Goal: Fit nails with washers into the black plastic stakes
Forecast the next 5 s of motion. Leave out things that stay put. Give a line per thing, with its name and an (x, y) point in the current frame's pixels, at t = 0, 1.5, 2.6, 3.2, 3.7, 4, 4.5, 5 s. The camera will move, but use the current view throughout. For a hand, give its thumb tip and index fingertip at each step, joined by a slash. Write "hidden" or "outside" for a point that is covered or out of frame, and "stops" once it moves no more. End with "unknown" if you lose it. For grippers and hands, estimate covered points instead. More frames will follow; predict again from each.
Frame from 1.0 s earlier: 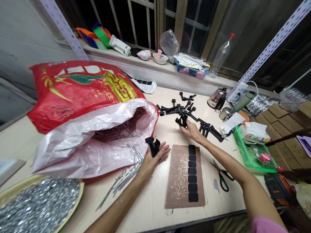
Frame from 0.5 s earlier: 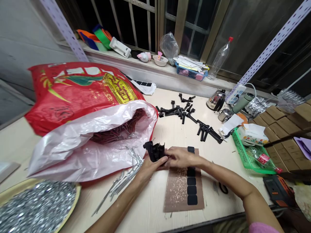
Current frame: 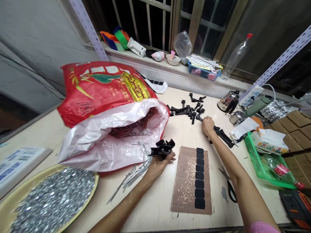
bunch of black plastic stakes: (163, 149) (128, 188) hidden hidden (132, 179) (126, 179) (126, 180) (142, 179)
left hand: (176, 153)/(172, 154) (138, 189)/(133, 182) unknown
right hand: (206, 122)/(202, 122) (165, 177)/(157, 182) (163, 138)/(164, 140) (144, 172)/(145, 162) (134, 188)/(132, 189) (142, 172)/(143, 168) (173, 162)/(168, 162) (144, 187)/(146, 192)

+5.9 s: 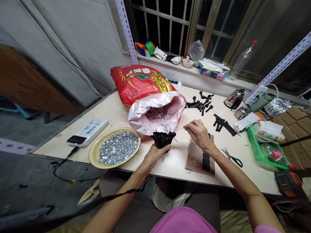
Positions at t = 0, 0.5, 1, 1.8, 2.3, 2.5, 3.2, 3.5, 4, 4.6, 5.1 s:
bunch of black plastic stakes: (163, 139) (163, 141) (158, 138) (173, 143) (172, 139) (177, 142) (177, 139) (181, 136) (177, 137) (177, 135) (173, 134)
left hand: (172, 146)/(168, 145) (171, 147)/(169, 144) (167, 145)/(165, 144) (178, 151)/(176, 150) (183, 150)/(181, 145) (187, 155)/(185, 150) (179, 151)/(180, 149) (186, 149)/(185, 137) (180, 143)/(179, 143) (183, 140)/(181, 139) (179, 136)/(178, 133)
right hand: (185, 128)/(182, 129) (178, 129)/(174, 129) (182, 138)/(179, 138) (177, 133)/(174, 126) (179, 145)/(178, 138) (177, 146)/(175, 145) (170, 146)/(180, 127) (179, 136)/(181, 132) (177, 138)/(175, 131) (177, 134)/(175, 128) (175, 138)/(174, 129)

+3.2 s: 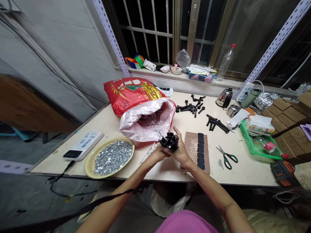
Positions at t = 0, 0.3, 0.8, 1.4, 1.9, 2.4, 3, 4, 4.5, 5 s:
bunch of black plastic stakes: (170, 141) (173, 138) (169, 140) (169, 138) (166, 137) (166, 138) (156, 141) (168, 141) stops
black plastic stake with nail: hidden hidden hidden hidden hidden hidden (178, 142) (184, 136) hidden hidden
left hand: (172, 152)/(173, 151) (178, 149)/(176, 139) (172, 145)/(172, 145) (173, 141)/(173, 141) (169, 137)/(170, 135) (170, 137)/(171, 138) (164, 140)/(161, 135) (174, 148)/(176, 142) (160, 155)/(163, 158) (107, 147)/(111, 148)
right hand: (161, 148)/(170, 129) (169, 138)/(172, 134) (168, 140)/(167, 133) (167, 135)/(166, 131) (167, 140)/(166, 132) (165, 140)/(164, 138) (170, 139)/(168, 131) (180, 129)/(180, 137) (165, 153)/(155, 153) (163, 151)/(159, 152)

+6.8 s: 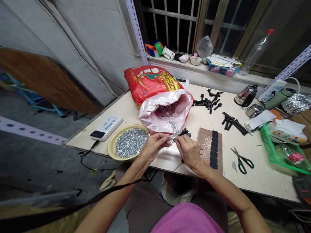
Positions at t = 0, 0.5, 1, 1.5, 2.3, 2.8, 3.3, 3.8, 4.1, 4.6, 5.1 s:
black plastic stake with nail: hidden hidden (204, 152) (205, 152) (209, 151) (211, 155) (210, 155) (209, 157) (212, 156) (213, 157) (226, 157)
left hand: (170, 136)/(168, 138) (175, 137)/(173, 139) (177, 138)/(175, 140) (179, 139)/(176, 141) (183, 142)/(177, 149) (185, 141)/(179, 149) (182, 142)/(177, 149) (183, 142)/(177, 150) unknown
right hand: (175, 139)/(175, 141) (178, 142)/(176, 142) (179, 142)/(179, 143) (180, 142)/(180, 143) (185, 145)/(184, 148) (186, 145)/(186, 145) (184, 146)/(183, 146) (185, 146)/(184, 148) (187, 146)/(186, 147) (188, 146)/(187, 148) (205, 146)/(201, 146)

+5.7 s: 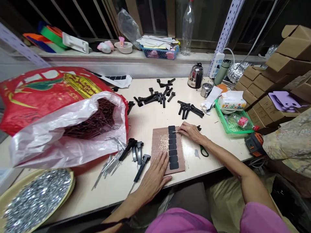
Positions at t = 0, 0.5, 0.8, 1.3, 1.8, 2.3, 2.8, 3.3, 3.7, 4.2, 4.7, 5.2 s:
green-handled scissors: (203, 150) (203, 150) (203, 150) (203, 150) (200, 144) (201, 144) (188, 152) (185, 153) (185, 152) (197, 140) (212, 136) (212, 134)
black plastic stake with nail: (197, 128) (194, 129) (193, 138) (185, 147) (174, 160) (157, 180) (158, 183) (157, 180) (161, 177) (157, 175) (156, 180) (159, 180)
left hand: (169, 175)/(170, 157) (168, 173)/(168, 157) (167, 173)/(168, 156) (160, 143)/(165, 141) (168, 145)/(169, 144) (174, 146)/(173, 147) (176, 148)/(177, 146) (177, 148)/(177, 149) (180, 146)/(178, 145) (173, 147)/(172, 149) (176, 152)/(174, 152) (178, 152)/(178, 150)
right hand: (178, 131)/(177, 131) (176, 138)/(176, 144) (176, 146)/(176, 152) (162, 145)/(160, 149) (200, 144)/(199, 143) (209, 149)/(204, 147) (188, 157)/(185, 146) (186, 158)/(181, 146) (183, 160)/(182, 147) (197, 148)/(196, 138) (211, 137)/(209, 130) (201, 139)/(195, 140)

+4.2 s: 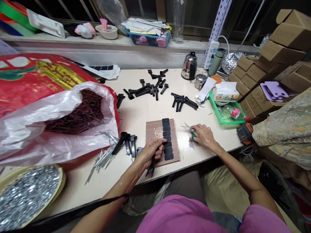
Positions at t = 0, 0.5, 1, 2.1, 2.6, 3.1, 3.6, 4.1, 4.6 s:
green-handled scissors: (191, 131) (206, 127) stops
black plastic stake with nail: (152, 166) (150, 170) (153, 170) (147, 172) (147, 170) (141, 171) (139, 171) (137, 172) (135, 172)
left hand: (167, 139)/(166, 141) (170, 143)/(169, 143) (172, 143)/(172, 141) (167, 141)/(169, 139) (164, 142)/(170, 138) (163, 143)/(168, 142) (160, 144)/(164, 143) (159, 144)/(162, 145) (158, 143)/(161, 144)
right hand: (191, 139)/(190, 130) (206, 128)/(203, 121) (195, 130)/(190, 132) (167, 138)/(162, 138) (165, 136)/(163, 138) (163, 138)/(163, 140) (160, 138)/(160, 140) (158, 140)/(159, 142) (157, 138)/(159, 140)

